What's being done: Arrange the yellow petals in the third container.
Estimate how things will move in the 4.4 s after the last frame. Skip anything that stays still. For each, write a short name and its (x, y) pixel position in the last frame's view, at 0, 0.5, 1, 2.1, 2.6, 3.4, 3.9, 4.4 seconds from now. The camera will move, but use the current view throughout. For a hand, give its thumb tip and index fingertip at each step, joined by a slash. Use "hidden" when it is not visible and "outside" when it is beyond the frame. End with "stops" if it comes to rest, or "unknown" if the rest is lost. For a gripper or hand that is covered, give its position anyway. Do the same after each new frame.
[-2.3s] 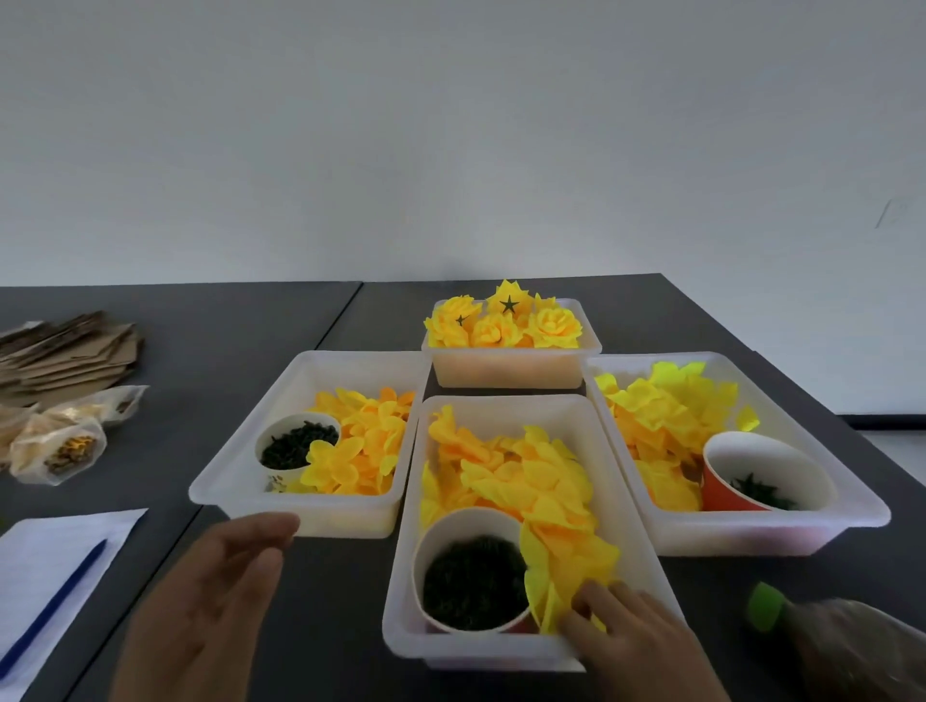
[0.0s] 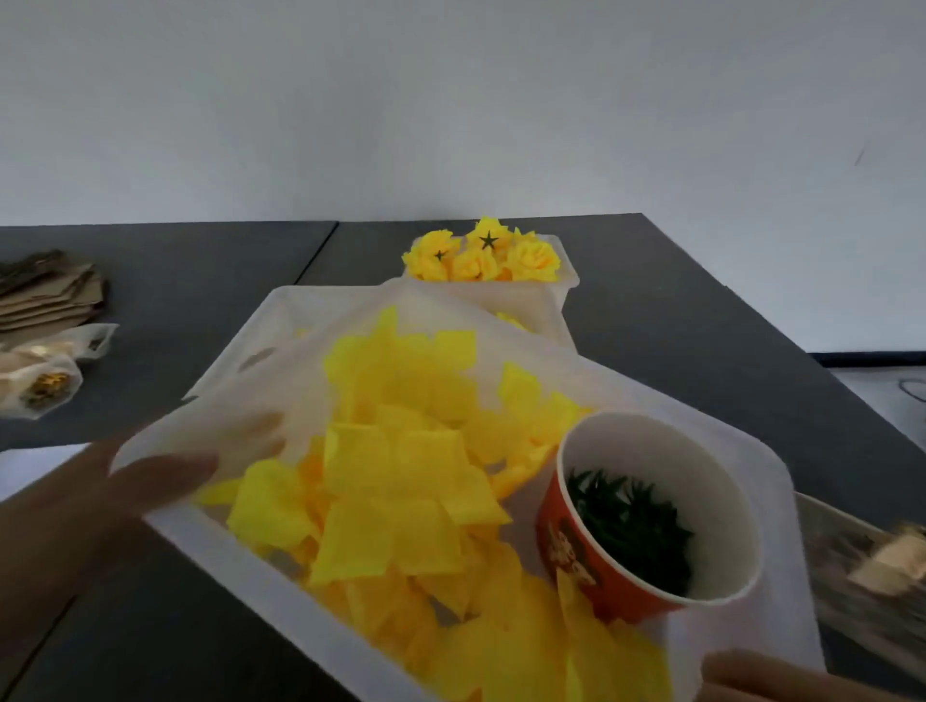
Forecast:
yellow four-lobed fabric petal: hidden hidden hidden hidden hidden (462, 573) (444, 572) (443, 616)

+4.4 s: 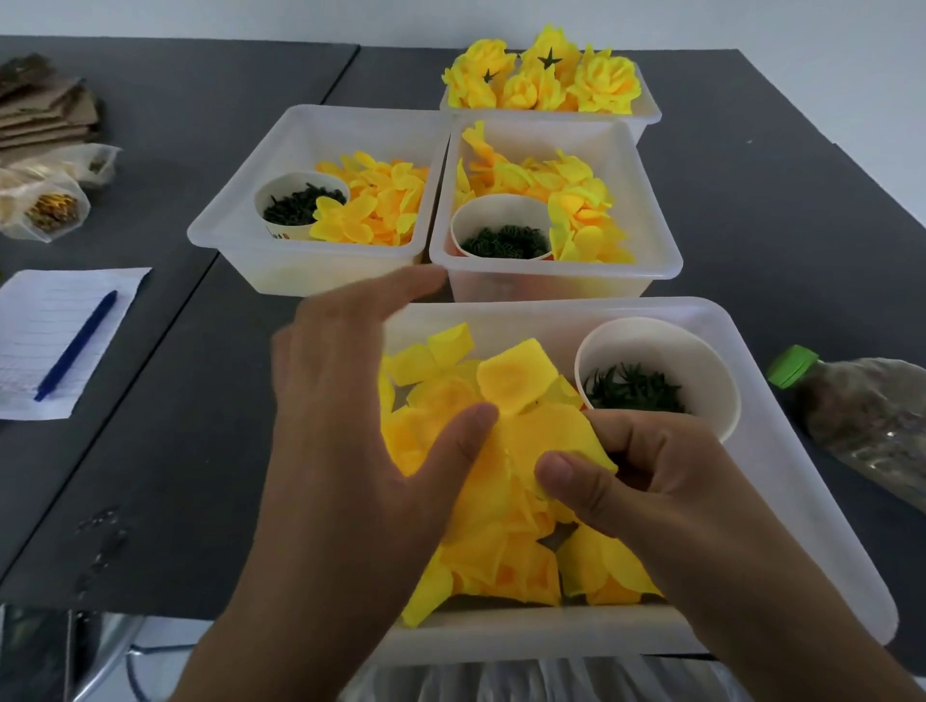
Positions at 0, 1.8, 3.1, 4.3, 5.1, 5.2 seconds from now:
yellow four-lobed fabric petal: (514, 427) (613, 562) stops
yellow four-lobed fabric petal: hidden (396, 417) (549, 425) (578, 519) (533, 482) (511, 457)
left hand: (504, 406)/(468, 295) (379, 386)/(381, 409) (592, 455)/(584, 490) (595, 456)/(571, 442) (567, 473)/(538, 468) (516, 441)/(504, 453)
right hand: (531, 451)/(523, 483) (695, 475)/(709, 434) (565, 472)/(564, 495) (613, 530)/(572, 495) (558, 483)/(551, 514) (556, 501)/(561, 522)

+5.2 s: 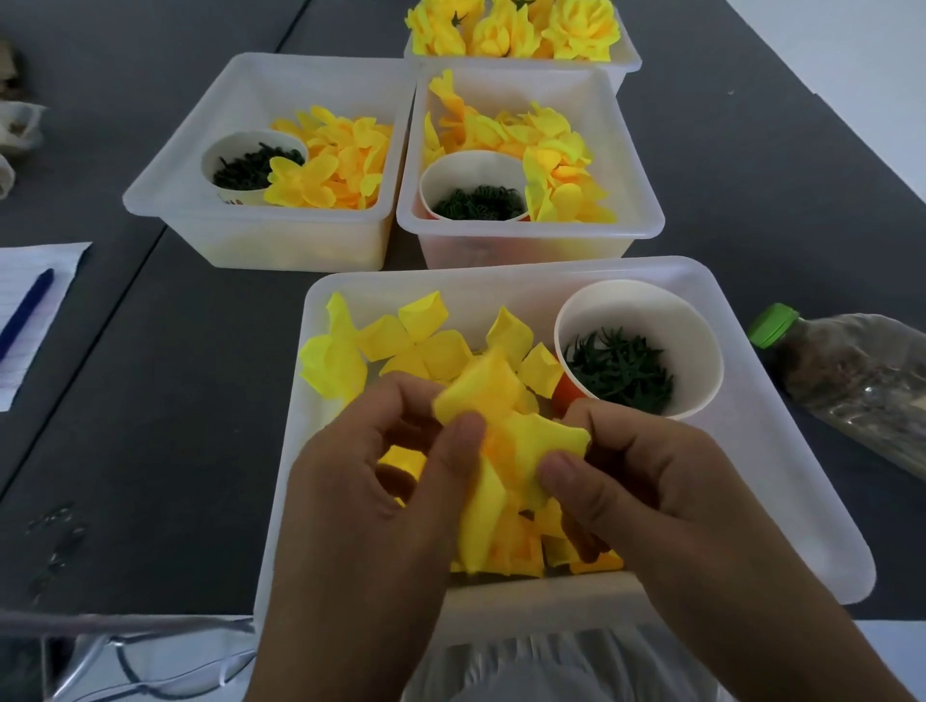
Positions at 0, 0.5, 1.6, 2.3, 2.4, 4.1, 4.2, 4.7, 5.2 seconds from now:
yellow four-lobed fabric petal: (488, 434) (325, 382) (495, 462) (546, 481) (539, 470) (522, 434) (530, 414) (432, 354) (427, 337)
yellow four-lobed fabric petal: (543, 456) (669, 497) hidden hidden hidden (637, 515) (637, 515) (637, 515) hidden
large lemon-yellow fabric petal: hidden hidden (552, 491) (569, 517) (574, 534) (732, 480) (721, 488) (629, 410) (629, 410)
left hand: (492, 417)/(479, 430) (294, 373)/(302, 391) (561, 462)/(523, 399) (577, 473)/(544, 404) (572, 460)/(561, 468) (555, 382)/(515, 428) (554, 357)/(512, 422) (456, 336)/(442, 279) (459, 527)/(490, 480)
right hand: (536, 481)/(543, 498) (739, 457)/(693, 439) (545, 513)/(532, 491) (584, 496)/(567, 482) (589, 503)/(561, 480) (738, 427)/(736, 444) (712, 429)/(720, 452) (644, 492)/(615, 386) (509, 509)/(484, 498)

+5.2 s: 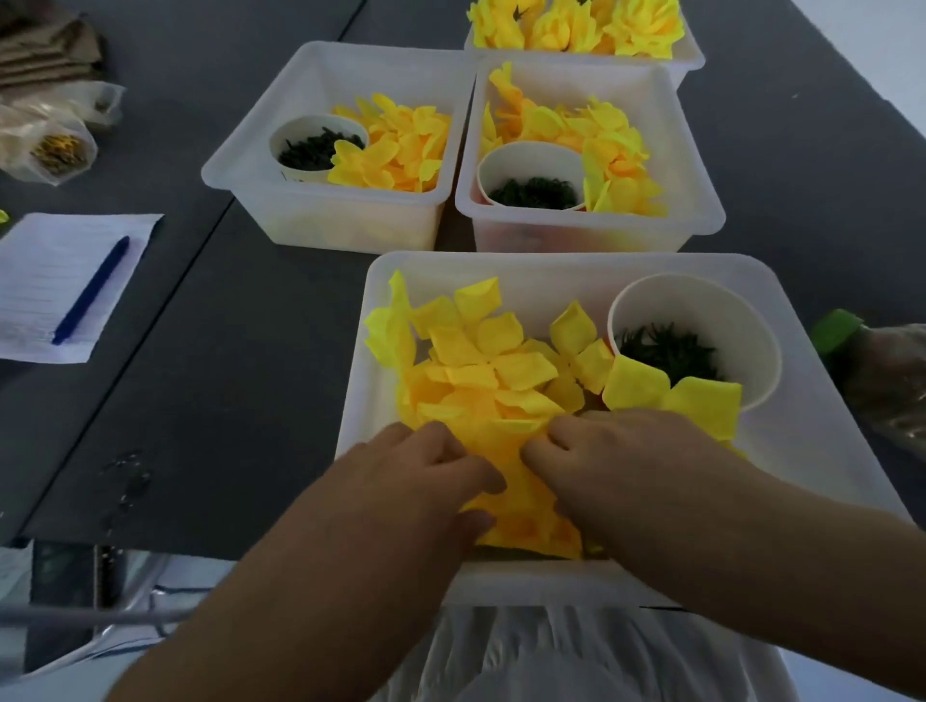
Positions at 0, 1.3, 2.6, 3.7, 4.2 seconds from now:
golden-yellow four-lobed fabric petal: hidden (512, 446) hidden (598, 446) (596, 419)
left hand: (513, 494)/(542, 455) (469, 434)/(516, 387) unknown
right hand: (553, 490)/(529, 477) (528, 528)/(509, 496) unknown

